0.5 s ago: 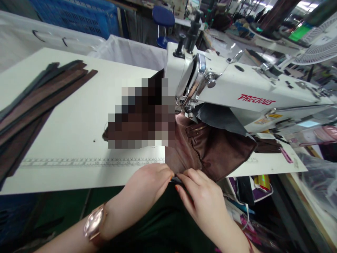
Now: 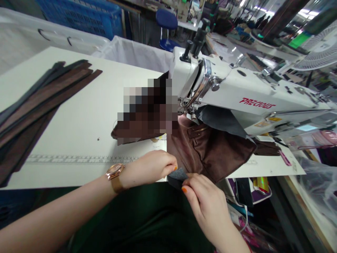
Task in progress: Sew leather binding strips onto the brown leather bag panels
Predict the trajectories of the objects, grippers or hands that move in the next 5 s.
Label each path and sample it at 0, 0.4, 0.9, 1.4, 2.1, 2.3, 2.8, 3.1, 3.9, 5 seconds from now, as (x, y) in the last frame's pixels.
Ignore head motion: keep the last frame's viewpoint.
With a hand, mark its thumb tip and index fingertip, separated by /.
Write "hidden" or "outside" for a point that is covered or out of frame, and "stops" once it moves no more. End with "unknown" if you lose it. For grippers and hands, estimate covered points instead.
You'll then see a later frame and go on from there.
left hand: (174, 167)/(173, 172) (172, 163)/(177, 167) (165, 166)/(171, 173) (161, 177)/(172, 173) (156, 185)/(168, 178) (129, 149)/(156, 142) (134, 124)/(152, 125) (152, 146)/(166, 146) (171, 134)/(165, 136) (169, 146)/(165, 153)
right hand: (185, 184)/(185, 186) (177, 180)/(181, 172) (174, 183)/(170, 177) (173, 185)/(169, 184) (180, 185)/(171, 172) (181, 186)/(171, 173) (180, 186)/(172, 173) (179, 186)/(172, 173) (181, 185)/(171, 173) (179, 184)/(172, 172)

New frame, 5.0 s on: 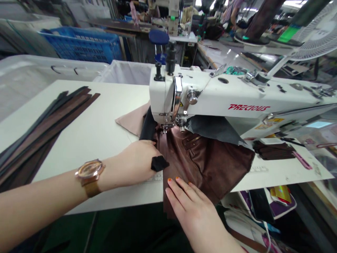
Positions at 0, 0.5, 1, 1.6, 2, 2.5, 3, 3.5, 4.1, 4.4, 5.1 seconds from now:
brown and black bag panel assembly with beige pocket: (190, 156) (189, 153) (187, 147) (184, 142) (182, 143) (181, 144) stops
left hand: (160, 162)/(157, 171) (159, 167)/(159, 169) (157, 157)/(166, 151) (156, 148)/(165, 141) (147, 140)/(151, 140) (154, 166)/(162, 164) (158, 163)/(163, 162) (153, 181)/(164, 172) (153, 181)/(164, 170) (153, 183)/(163, 173) (154, 181)/(164, 165)
right hand: (174, 205)/(167, 190) (175, 195)/(168, 185) (174, 178)/(167, 171) (171, 168)/(166, 158) (173, 178)/(168, 165) (173, 187)/(168, 174) (172, 189)/(168, 175) (174, 192)/(169, 177) (174, 194)/(169, 178) (170, 195)/(168, 176) (167, 194)/(166, 175)

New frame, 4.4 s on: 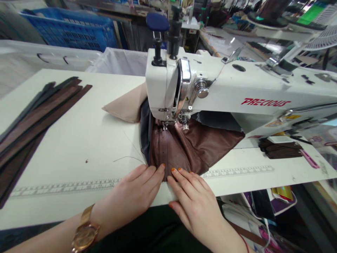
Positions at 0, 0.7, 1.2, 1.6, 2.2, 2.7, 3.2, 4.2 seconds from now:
brown and black bag panel assembly with beige pocket: (182, 146) (181, 144) (179, 142) (175, 135) stops
left hand: (152, 186)/(163, 174) (154, 183)/(164, 165) (155, 174)/(164, 159) (153, 161)/(164, 148) (154, 151)/(164, 140) (153, 127)/(154, 127) (155, 153)/(163, 148) (160, 163)/(166, 149)
right hand: (172, 200)/(168, 179) (168, 199)/(167, 177) (167, 190)/(166, 171) (166, 173)/(166, 156) (167, 162)/(166, 149) (170, 165)/(170, 149) (170, 167)/(170, 150) (167, 169)/(167, 150)

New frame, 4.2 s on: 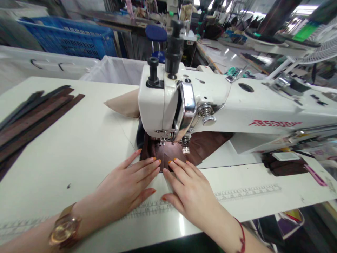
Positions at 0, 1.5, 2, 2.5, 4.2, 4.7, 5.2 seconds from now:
brown and black bag panel assembly with beige pocket: (174, 150) (126, 87) (127, 88) (110, 123) (141, 161) stops
left hand: (156, 188)/(162, 170) (153, 157)/(159, 147) unknown
right hand: (163, 195)/(164, 170) (168, 156)/(170, 150) (167, 156)/(168, 147) (167, 161)/(162, 155) (300, 173)/(302, 168) (300, 172)/(303, 167) outside

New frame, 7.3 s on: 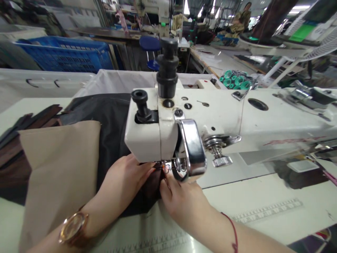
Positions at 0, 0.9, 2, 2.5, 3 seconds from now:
brown and black bag panel assembly with beige pocket: (105, 141) (107, 144) (109, 148) (75, 173) (119, 143)
short brown leather strap: (156, 166) (125, 165) (123, 167) hidden hidden
left hand: (151, 168)/(154, 166) (154, 196)/(162, 173) (150, 201)/(161, 178) (107, 196)/(124, 175) (108, 52)/(103, 45)
right hand: (168, 186)/(165, 182) (175, 180)/(170, 179) (184, 158)/(186, 167) (184, 159)/(184, 164) (182, 161)/(184, 165)

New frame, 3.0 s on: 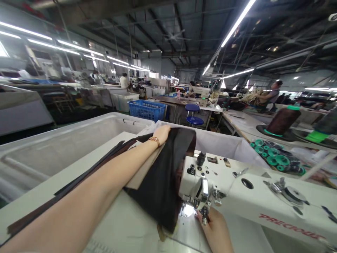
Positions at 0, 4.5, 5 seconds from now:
brown panel with zipper: hidden outside (123, 227)
left hand: (175, 130)/(174, 127) outside outside
right hand: (198, 209)/(199, 217) (203, 248)/outside outside/(211, 247)

